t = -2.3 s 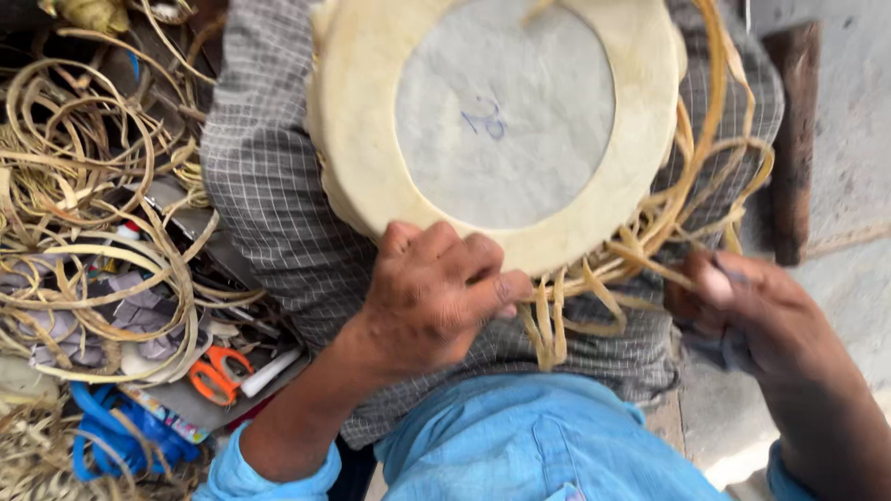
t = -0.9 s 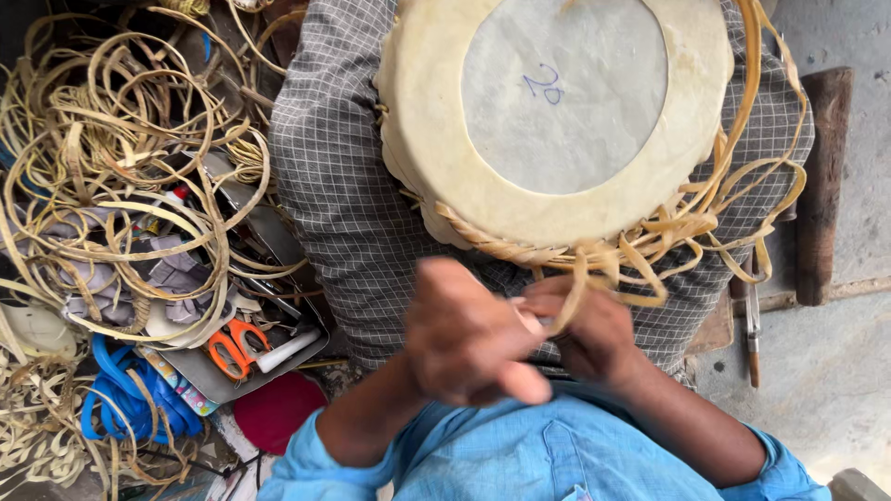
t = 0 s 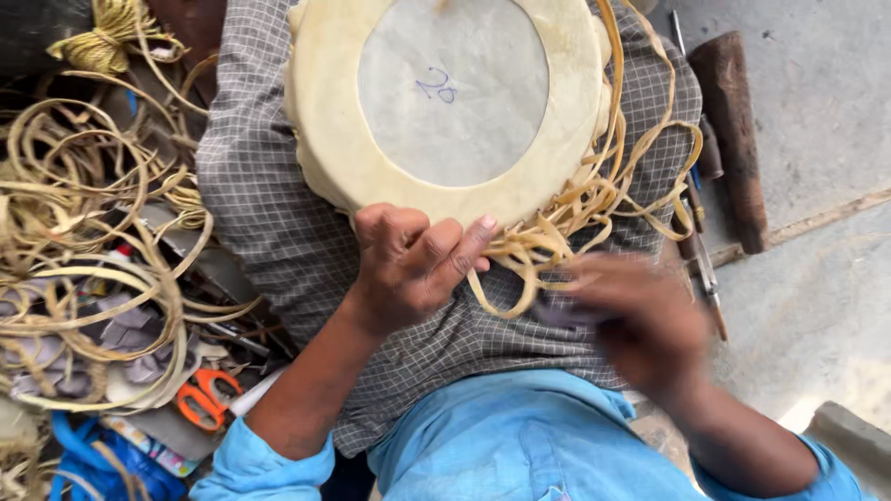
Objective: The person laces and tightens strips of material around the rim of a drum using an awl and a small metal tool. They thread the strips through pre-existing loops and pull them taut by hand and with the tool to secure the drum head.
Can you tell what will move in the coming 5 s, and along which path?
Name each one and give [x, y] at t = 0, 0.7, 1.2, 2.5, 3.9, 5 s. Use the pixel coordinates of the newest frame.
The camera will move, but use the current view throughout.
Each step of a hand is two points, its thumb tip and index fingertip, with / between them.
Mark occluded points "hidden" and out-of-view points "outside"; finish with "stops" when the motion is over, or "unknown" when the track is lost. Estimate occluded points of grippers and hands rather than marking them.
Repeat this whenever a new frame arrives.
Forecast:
thin rawhide lacing strips: [550, 257] [561, 239] [558, 236] [532, 254] [528, 257] [576, 224]
small grey-purple cloth: [564, 313] [664, 227] [560, 271] [700, 286] [438, 358] [570, 274]
left hand: [490, 253]/[493, 217] [491, 252]/[472, 228] [475, 247]/[507, 228] [468, 298]/[459, 288] [470, 248]/[471, 218] [466, 237]/[508, 211]
right hand: [582, 283]/[579, 268] [637, 200]/[675, 192] [549, 255]/[575, 241] [702, 278]/[687, 238] [451, 341]/[415, 283] [540, 280]/[557, 251]

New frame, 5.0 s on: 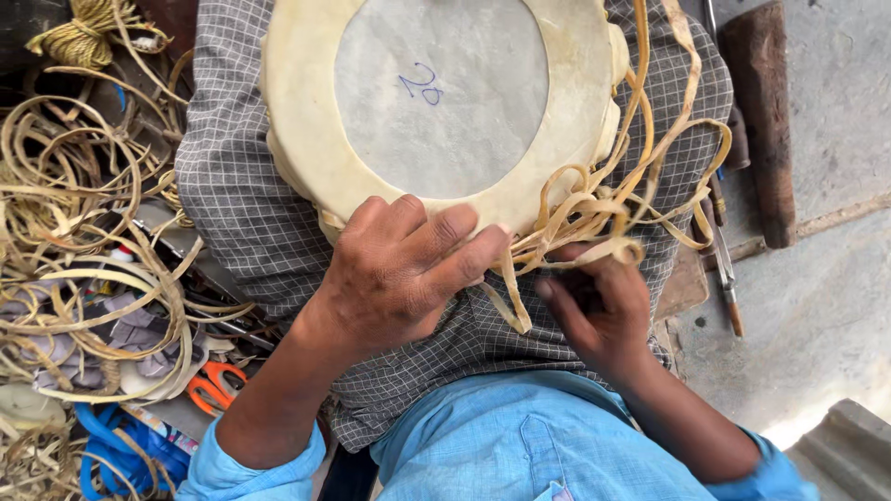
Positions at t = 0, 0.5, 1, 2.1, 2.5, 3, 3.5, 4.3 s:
drum with cream hide head: [440, 100] [421, 105] [419, 96] [396, 151] [396, 151] [404, 136] [428, 100] [440, 97]
thin rawhide lacing strips: [578, 237] [588, 261] [611, 291] [517, 256] [520, 277] [516, 272] [545, 249] [550, 246]
small grey-purple cloth: [574, 285] [623, 322] [667, 355] [566, 375] [489, 337] [471, 347] [634, 302] [622, 286]
left hand: [457, 255]/[499, 231] [474, 276]/[478, 272] [476, 268]/[478, 255] [462, 348]/[460, 344] [439, 339]/[430, 287] [446, 270]/[443, 239] [476, 266]/[476, 239] [479, 267]/[476, 246]
right hand: [541, 291]/[560, 260] [548, 289]/[569, 277] [654, 326]/[651, 339] [575, 365]/[535, 356] [461, 340]/[457, 333] [463, 339]/[458, 350] [610, 274]/[594, 261] [583, 279]/[622, 253]

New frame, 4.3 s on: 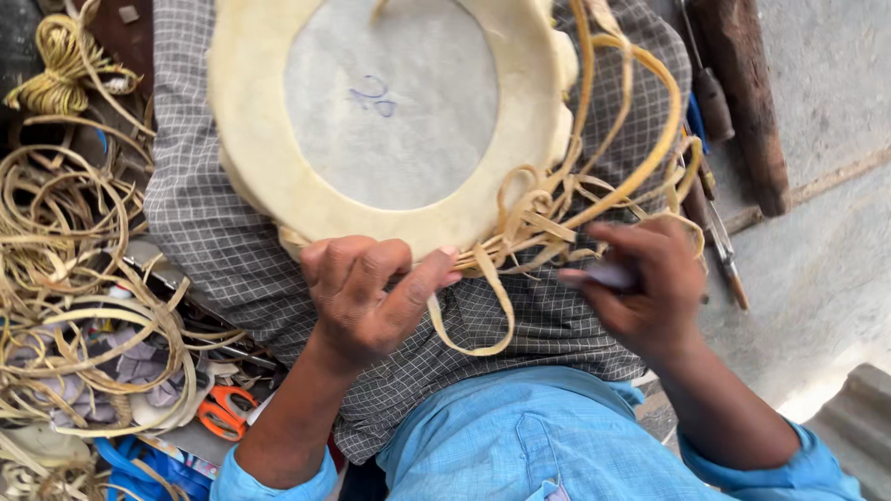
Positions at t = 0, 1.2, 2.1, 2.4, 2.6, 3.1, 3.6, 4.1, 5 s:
thin rawhide lacing strips: [529, 244] [532, 228] [605, 246] [580, 226] [559, 235] [518, 246] [506, 254] [497, 262] [499, 244]
small grey-purple cloth: [610, 274] [562, 271] [793, 312] [694, 282] [717, 282] [585, 235] [538, 300] [566, 258] [567, 245]
left hand: [458, 274]/[450, 254] [452, 274]/[440, 262] [464, 287]/[461, 257] [494, 278]/[469, 237] [467, 320]/[453, 311] [399, 303]/[382, 294] [397, 321]/[375, 317] [368, 290]/[348, 263] [382, 304]/[375, 289]
right hand: [570, 272]/[606, 241] [533, 270]/[538, 251] [747, 292]/[742, 289] [675, 294]/[681, 296] [689, 273]/[682, 271] [557, 240]/[555, 224] [546, 280]/[527, 270] [525, 255]/[538, 240] [543, 250]/[541, 238]

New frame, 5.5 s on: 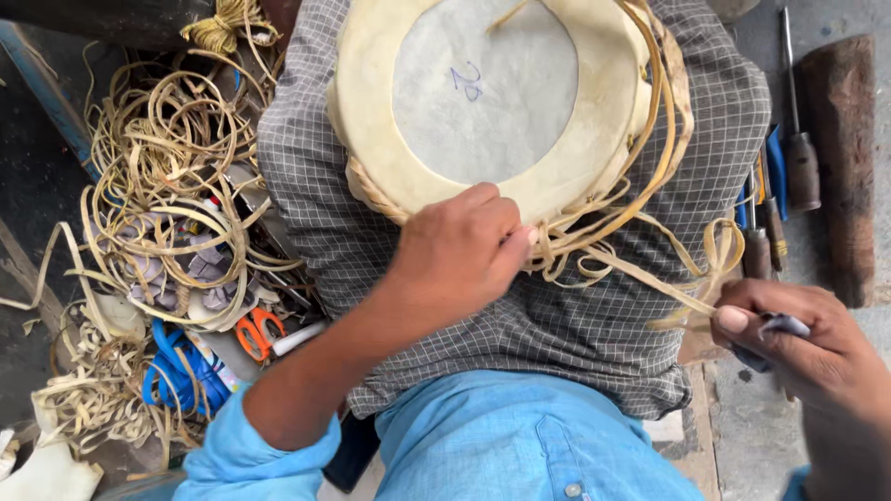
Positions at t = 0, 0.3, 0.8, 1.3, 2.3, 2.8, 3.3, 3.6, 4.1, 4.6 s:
drum with cream hide head: [487, 97] [503, 98] [503, 98] [480, 110] [507, 108] [507, 108] [501, 116] [519, 107] stops
thin rawhide lacing strips: [633, 271] [638, 274] [637, 273] [638, 283] [601, 268] [577, 253] [577, 263] [588, 254] [570, 257] [592, 281]
small grey-purple cloth: [768, 334] [757, 333] [747, 333] [784, 340] [529, 329] [551, 313] [546, 330] [520, 326] [691, 250] [620, 285]
left hand: [525, 234]/[502, 235] [504, 245]/[499, 212] [532, 243]/[519, 230] [535, 233]/[515, 235] [512, 274]/[498, 263] [490, 302]/[490, 274] [483, 236]/[483, 210] [500, 245]/[504, 221] [511, 240]/[519, 225] [512, 249]/[509, 243]
right hand: [729, 318]/[728, 337] [719, 312]/[715, 336] [711, 312]/[710, 339] [743, 341]/[758, 367] [541, 314]/[529, 288] [549, 302]/[535, 268] [547, 314]/[537, 327] [540, 293]/[524, 258] [655, 249]/[653, 214] [614, 287]/[612, 248]

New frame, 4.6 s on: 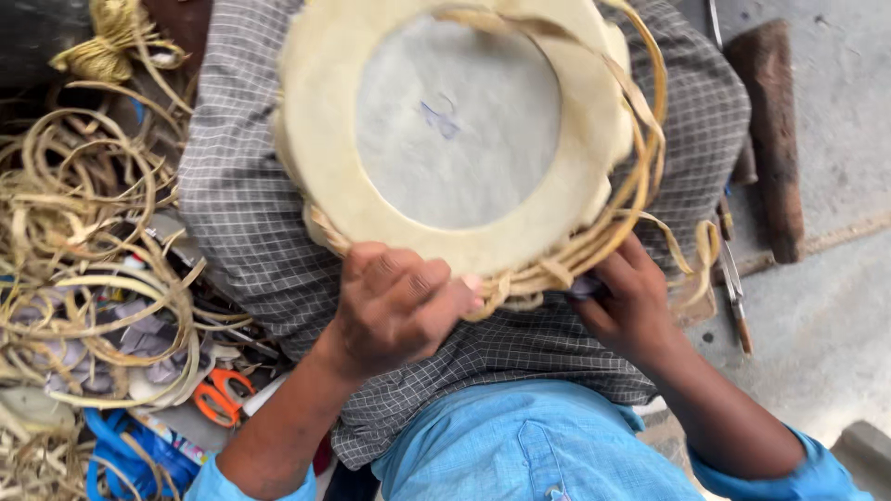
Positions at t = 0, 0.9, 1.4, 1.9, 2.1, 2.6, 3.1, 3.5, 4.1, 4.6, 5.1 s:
drum with cream hide head: [454, 128] [452, 134] [447, 121] [447, 121] [447, 121] [447, 121] [447, 121] [441, 139] [441, 108] [438, 104] [427, 109]
thin rawhide lacing strips: [557, 285] [622, 292] [565, 300] [540, 281] [580, 281] [609, 293] [584, 275] [589, 282] [586, 275] [570, 278] [580, 267]
thick rawhide rim strips: [650, 139] [650, 139] [650, 139] [650, 139] [650, 139] [650, 139] [650, 139] [650, 139] [650, 139] [675, 162] [631, 150]
small grey-purple cloth: [585, 285] [734, 328] [664, 264] [614, 249] [644, 264] [643, 363] [513, 331] [505, 343] [482, 333] [648, 242] [667, 258]
left hand: [485, 288]/[485, 288] [485, 295]/[490, 275] [488, 349]/[477, 344] [434, 336]/[429, 327] [520, 317]/[496, 320] [473, 286]/[463, 282] [494, 328]/[491, 320] [463, 330]/[446, 260] [487, 278]/[482, 245] [477, 272]/[495, 261] [481, 274]/[475, 266]
right hand: [578, 287]/[570, 250] [725, 324]/[689, 324] [650, 264]/[628, 239] [586, 235]/[600, 217] [649, 280]/[638, 256] [688, 374]/[657, 364] [520, 292]/[501, 266] [528, 320]/[498, 312] [520, 314]/[491, 283] [581, 245]/[573, 221] [614, 240]/[646, 241]

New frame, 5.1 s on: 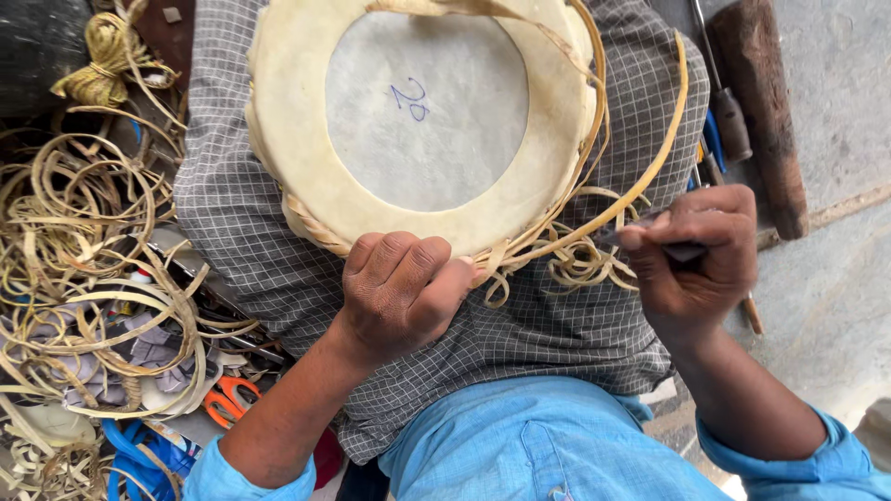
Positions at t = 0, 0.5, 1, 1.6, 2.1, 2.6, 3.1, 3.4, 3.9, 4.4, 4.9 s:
drum with cream hide head: [422, 111] [426, 123] [425, 120] [433, 109] [433, 109] [433, 109] [433, 109] [433, 126] [392, 128] [425, 119] [409, 117]
thin rawhide lacing strips: [578, 257] [568, 266] [618, 271] [560, 274] [529, 315] [371, 315] [300, 399] stops
thick rawhide rim strips: [654, 153] [654, 153] [654, 153] [654, 153] [654, 153] [654, 153] [654, 153] [654, 153] [520, 133] [459, 57] [429, 52]
small grey-purple cloth: [668, 248] [577, 265] [709, 272] [639, 317] [582, 353] [699, 294] stops
long awl with wooden handle: [707, 203] [707, 203] [707, 203] [707, 203] [707, 203] [688, 168] [704, 196] [740, 198] [628, 255] [559, 254] [472, 216]
left hand: [480, 269]/[473, 260] [475, 272]/[486, 245] [483, 275]/[483, 252] [470, 304]/[446, 273] [487, 310]/[497, 293] [269, 353]/[280, 341] [138, 408]/[152, 382] [524, 290]/[482, 258] [464, 192]/[441, 166] [398, 115]/[381, 95] [363, 121]/[341, 121]
right hand: [613, 232]/[645, 231] [567, 249]/[558, 233] [684, 282]/[701, 296] [486, 338]/[498, 311] [598, 361]/[575, 318] [706, 236]/[709, 221] [693, 222]/[728, 210] [722, 249]/[738, 238] [668, 334]/[668, 283] [607, 331]/[614, 274] [540, 281]/[507, 231]

